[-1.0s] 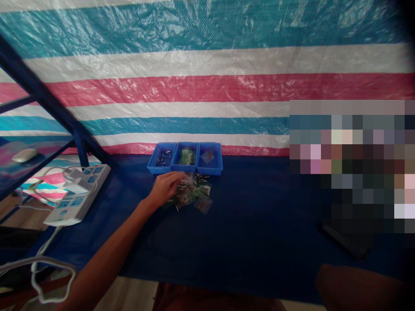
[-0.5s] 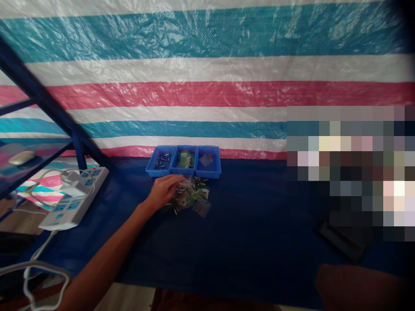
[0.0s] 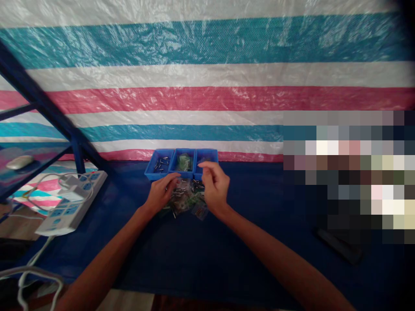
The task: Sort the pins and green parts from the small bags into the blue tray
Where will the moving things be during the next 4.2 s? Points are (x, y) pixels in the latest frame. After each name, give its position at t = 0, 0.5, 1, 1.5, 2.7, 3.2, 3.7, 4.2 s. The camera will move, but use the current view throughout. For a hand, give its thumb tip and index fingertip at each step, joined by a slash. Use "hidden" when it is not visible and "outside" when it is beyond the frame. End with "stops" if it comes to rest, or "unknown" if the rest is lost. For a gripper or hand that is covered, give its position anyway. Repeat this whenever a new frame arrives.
right hand: (209, 170)/(199, 165) (188, 185)/(184, 183) (188, 184)/(186, 185) (190, 183)/(187, 185) (194, 182)/(188, 181) (187, 187)/(185, 189) (191, 184)/(188, 186) (190, 184)/(187, 184)

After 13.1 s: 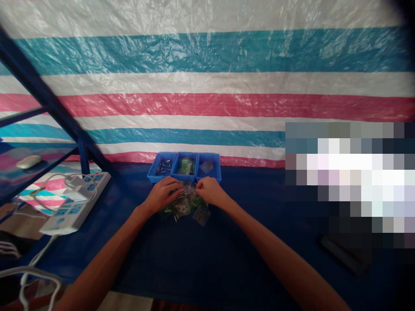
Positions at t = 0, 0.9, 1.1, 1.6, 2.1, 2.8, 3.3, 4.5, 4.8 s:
left hand: (183, 191)/(184, 190) (180, 185)/(182, 183) (178, 184)/(178, 178) (181, 188)/(183, 184) (182, 188)/(183, 187) (182, 190)/(186, 182) (180, 189)/(186, 186) (182, 191)/(188, 183) (179, 187)/(183, 182)
right hand: (198, 190)/(197, 193) (192, 186)/(189, 184) (193, 188)/(186, 181) (191, 187)/(186, 186) (190, 189)/(186, 188) (192, 188)/(190, 190) (197, 184)/(190, 184) (191, 187)/(189, 191) (195, 185)/(189, 182)

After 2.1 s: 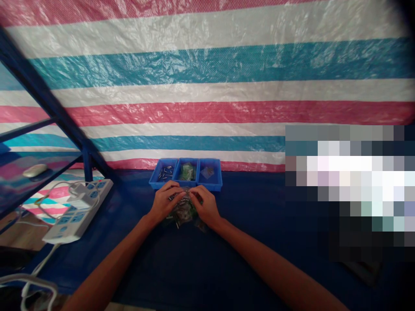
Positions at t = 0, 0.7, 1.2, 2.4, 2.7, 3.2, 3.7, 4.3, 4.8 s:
small clear plastic bag: (185, 194) (188, 193) (190, 193) (188, 189) (188, 192) (186, 193) (187, 195) (184, 188) (206, 169)
left hand: (183, 195)/(184, 193) (184, 197)/(188, 188) (182, 195)/(187, 192) (183, 197)/(189, 190) (181, 193)/(185, 188) (183, 193)/(183, 189) (184, 193)/(185, 193) (182, 191)/(182, 184) (174, 187)/(177, 184)
right hand: (191, 195)/(188, 195) (194, 194)/(191, 196) (199, 190)/(191, 190) (192, 193)/(190, 197) (196, 191)/(191, 188) (193, 192)/(190, 194) (193, 193)/(191, 194) (192, 195)/(187, 191) (204, 175)/(205, 176)

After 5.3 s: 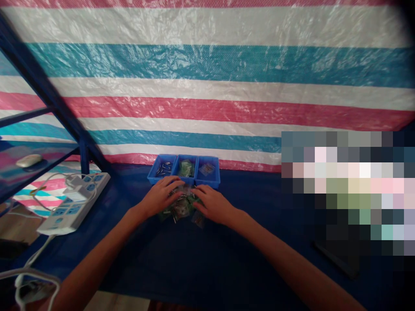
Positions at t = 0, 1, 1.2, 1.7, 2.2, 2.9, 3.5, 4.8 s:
left hand: (181, 196)/(186, 184) (182, 217)/(184, 189) unknown
right hand: (195, 204)/(189, 192) (188, 215)/(185, 190) (189, 218)/(186, 191) (194, 212)/(194, 196) (192, 187)/(189, 184) (192, 194)/(190, 195) (190, 191)/(187, 190) (194, 189)/(191, 190)

